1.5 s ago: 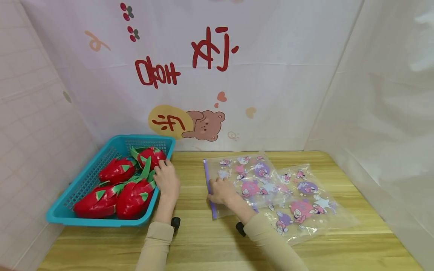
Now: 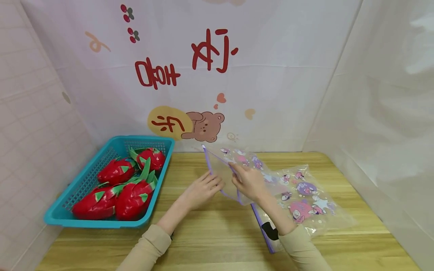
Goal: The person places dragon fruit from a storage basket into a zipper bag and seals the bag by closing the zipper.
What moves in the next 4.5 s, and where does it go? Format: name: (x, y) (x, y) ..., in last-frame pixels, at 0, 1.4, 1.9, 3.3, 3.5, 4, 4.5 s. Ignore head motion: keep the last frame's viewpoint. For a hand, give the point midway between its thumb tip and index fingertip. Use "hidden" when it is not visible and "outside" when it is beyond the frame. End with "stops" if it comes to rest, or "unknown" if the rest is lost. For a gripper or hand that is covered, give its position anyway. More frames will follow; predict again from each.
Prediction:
clear zipper bag with purple zip: (244, 172) (232, 173) (230, 173) (228, 172) stops
left hand: (219, 188) (223, 195) (223, 191) (223, 199) (220, 200) (178, 190) (142, 201)
right hand: (231, 170) (238, 166) (237, 173) (239, 163) stops

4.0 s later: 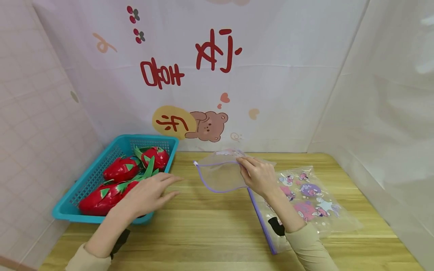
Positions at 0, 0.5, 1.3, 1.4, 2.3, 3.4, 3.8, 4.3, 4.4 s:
red dragon fruit: (134, 191) (140, 196) (141, 191) (140, 186) (158, 180) (199, 202) (202, 197) (201, 192) (201, 189)
left hand: (180, 189) (145, 199) (146, 193) (144, 189) (163, 188) (203, 214) (207, 207) (207, 196) (207, 193)

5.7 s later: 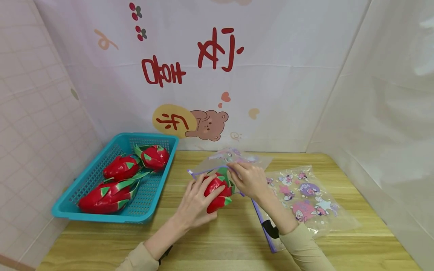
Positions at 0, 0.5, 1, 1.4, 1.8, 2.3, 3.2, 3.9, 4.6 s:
red dragon fruit: (216, 192) (213, 188) (215, 192) (216, 191) (218, 191) (216, 189) (217, 186) (220, 186) (220, 181)
left hand: (221, 199) (218, 193) (223, 199) (222, 203) (222, 205) (221, 197) (223, 186) (224, 188) (227, 191)
right hand: (229, 169) (230, 171) (231, 170) (232, 170) (233, 170) (234, 178) (237, 178) (238, 175) (241, 170)

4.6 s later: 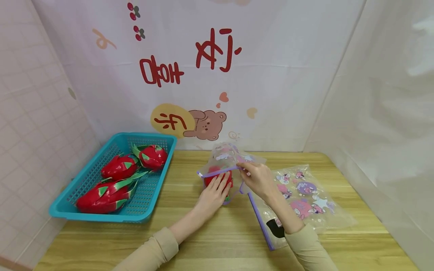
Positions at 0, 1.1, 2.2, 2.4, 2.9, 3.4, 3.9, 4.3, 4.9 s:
clear zipper bag with purple zip: (229, 164) (226, 162) (224, 160) (225, 160) (226, 162) (225, 161) (221, 164) (218, 162) (222, 165)
red dragon fruit: (218, 181) (218, 172) (221, 166) (221, 166) (220, 166) (221, 165) (217, 166) (216, 165) (212, 165)
left hand: (225, 190) (224, 185) (226, 171) (225, 174) (226, 174) (224, 174) (222, 178) (222, 178) (212, 174)
right hand: (239, 169) (236, 161) (234, 158) (236, 158) (241, 164) (238, 162) (234, 160) (227, 159) (232, 168)

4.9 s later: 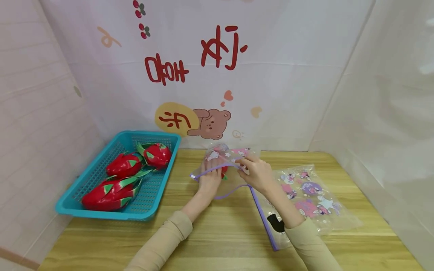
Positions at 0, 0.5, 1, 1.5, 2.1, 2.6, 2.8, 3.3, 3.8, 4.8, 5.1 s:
red dragon fruit: (108, 195) (108, 195) (108, 195) (108, 195) (108, 195) (108, 195) (108, 195) (108, 195) (108, 195) (120, 192) (117, 186)
left hand: (216, 173) (217, 177) (220, 176) (220, 172) (219, 180) (221, 194) (215, 197) (154, 176) (119, 194) (120, 196) (118, 191)
right hand: (237, 167) (234, 160) (234, 161) (238, 164) (237, 166) (238, 168) (239, 169) (241, 169) (241, 169) (245, 176) (246, 174)

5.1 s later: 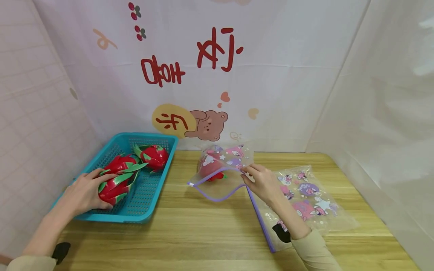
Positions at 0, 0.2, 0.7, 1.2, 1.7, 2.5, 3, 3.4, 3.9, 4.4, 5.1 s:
red dragon fruit: (111, 188) (114, 183) (130, 174) (154, 180) (189, 191) (205, 196) (209, 193) (214, 189) (217, 189) (218, 189) (224, 192)
left hand: (114, 193) (116, 188) (136, 179) (161, 186) (194, 200) (211, 204) (214, 201) (220, 197) (224, 196) (230, 196) (230, 204)

